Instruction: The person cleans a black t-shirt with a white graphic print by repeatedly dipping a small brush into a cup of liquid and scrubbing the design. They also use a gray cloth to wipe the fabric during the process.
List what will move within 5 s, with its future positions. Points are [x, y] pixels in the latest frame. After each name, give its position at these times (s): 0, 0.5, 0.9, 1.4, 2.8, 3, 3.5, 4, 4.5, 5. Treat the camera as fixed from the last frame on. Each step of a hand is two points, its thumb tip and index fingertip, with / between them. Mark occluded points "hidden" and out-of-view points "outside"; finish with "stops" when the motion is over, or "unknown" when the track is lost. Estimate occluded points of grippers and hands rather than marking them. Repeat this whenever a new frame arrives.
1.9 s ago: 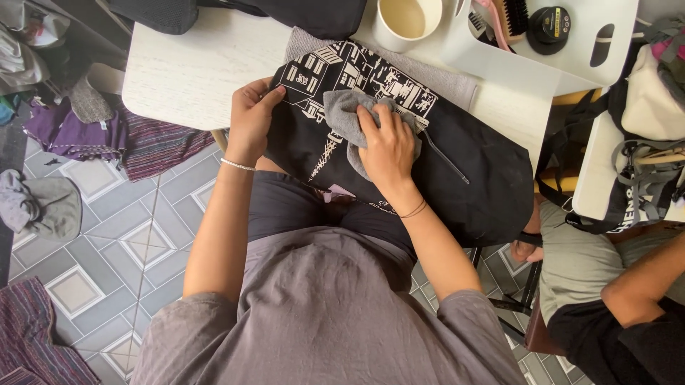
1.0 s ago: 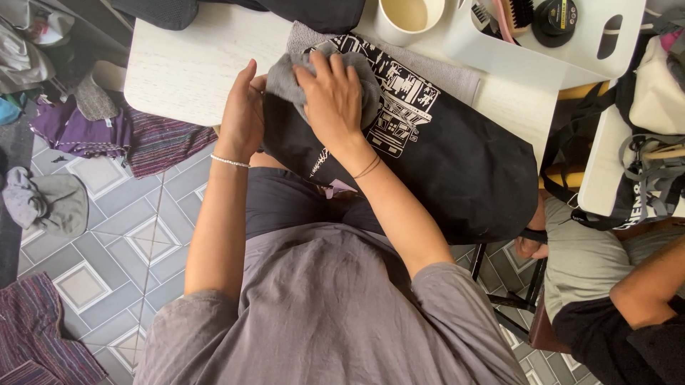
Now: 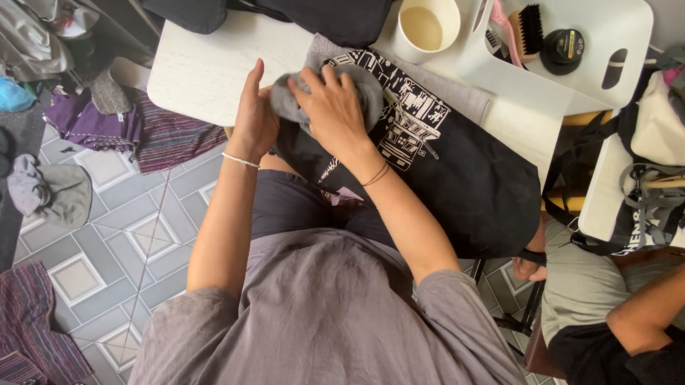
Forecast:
black t-shirt with white print: [412, 160] [411, 161] [413, 159] [417, 156] [414, 152] [424, 132] [419, 146] [421, 147] stops
gray wiping cloth: [327, 98] [318, 107] [253, 45] [249, 53] stops
small clear toothbrush: [413, 128] [413, 128] [413, 128] [411, 117] [447, 78] [469, 49] [461, 45] [432, 36] [445, 38] [444, 46]
left hand: [257, 65]/[306, 81] [253, 68]/[298, 85] [261, 81]/[289, 86] [316, 76]/[298, 91] [332, 95]/[329, 85] [344, 66]/[336, 46] [337, 77]/[324, 62] [351, 89]/[333, 60] [353, 90]/[337, 54] [348, 87]/[341, 58]
right hand: [316, 101]/[293, 78] [306, 126]/[281, 107] [263, 53]/[230, 18] [401, 125]/[411, 109] [449, 89]/[451, 91] [474, 44]/[473, 59] [466, 66]/[469, 49] [447, 41]/[445, 44] [452, 43]/[454, 49] [451, 55]/[449, 53]

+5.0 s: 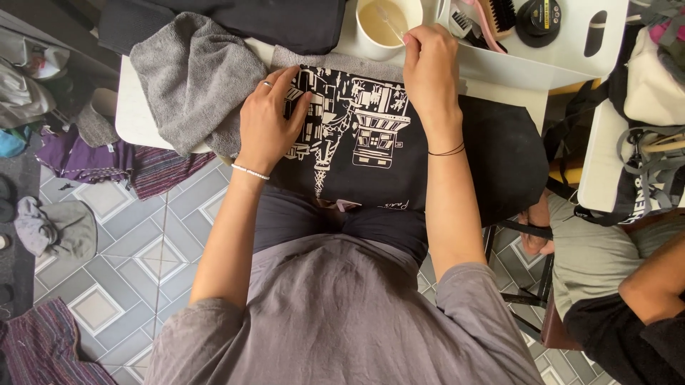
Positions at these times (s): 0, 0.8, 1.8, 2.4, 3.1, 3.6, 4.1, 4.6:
small clear toothbrush: [398, 33] [369, 102] [353, 121] [357, 97] [353, 108] [346, 106] [339, 124] [344, 115]
left hand: [307, 94]/[294, 66] [307, 95]/[303, 58] [309, 95]/[302, 67] [309, 91]/[303, 63] [313, 92]/[307, 66] [314, 93]/[309, 67] [303, 88]/[308, 68] [297, 84]/[307, 70]
right hand: [409, 41]/[407, 39] [380, 115]/[373, 98] [364, 142]/[359, 122] [364, 119]/[360, 99] [363, 130]/[358, 110] [353, 126]/[348, 109] [345, 143]/[340, 130] [352, 135]/[345, 119]

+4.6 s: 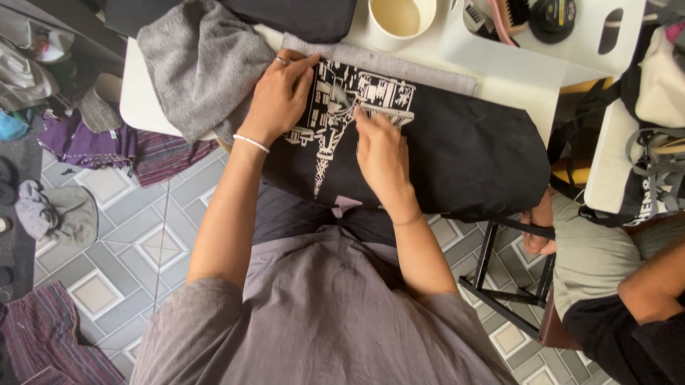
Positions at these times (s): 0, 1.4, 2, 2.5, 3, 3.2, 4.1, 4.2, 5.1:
small clear toothbrush: [354, 107] [346, 137] [365, 120] [371, 122] [375, 134] [387, 94] [397, 21] [397, 20] [379, 134]
right hand: [361, 127]/[355, 111] [358, 161]/[351, 140] [375, 139]/[372, 120] [381, 145]/[377, 124] [384, 155]/[380, 135] [400, 120]/[390, 96] [404, 19]/[405, 25] [408, 19]/[406, 25] [392, 152]/[383, 138]

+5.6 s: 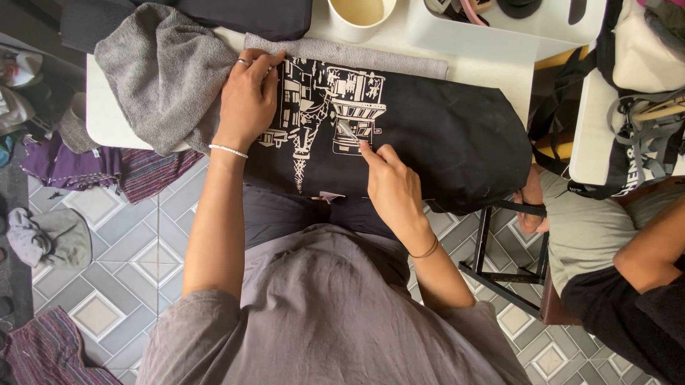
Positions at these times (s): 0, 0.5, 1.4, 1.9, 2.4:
right hand: [373, 162]/[364, 145] [371, 167]/[366, 152] [370, 168]/[366, 148] [363, 166]/[358, 145] [356, 168]/[352, 150]

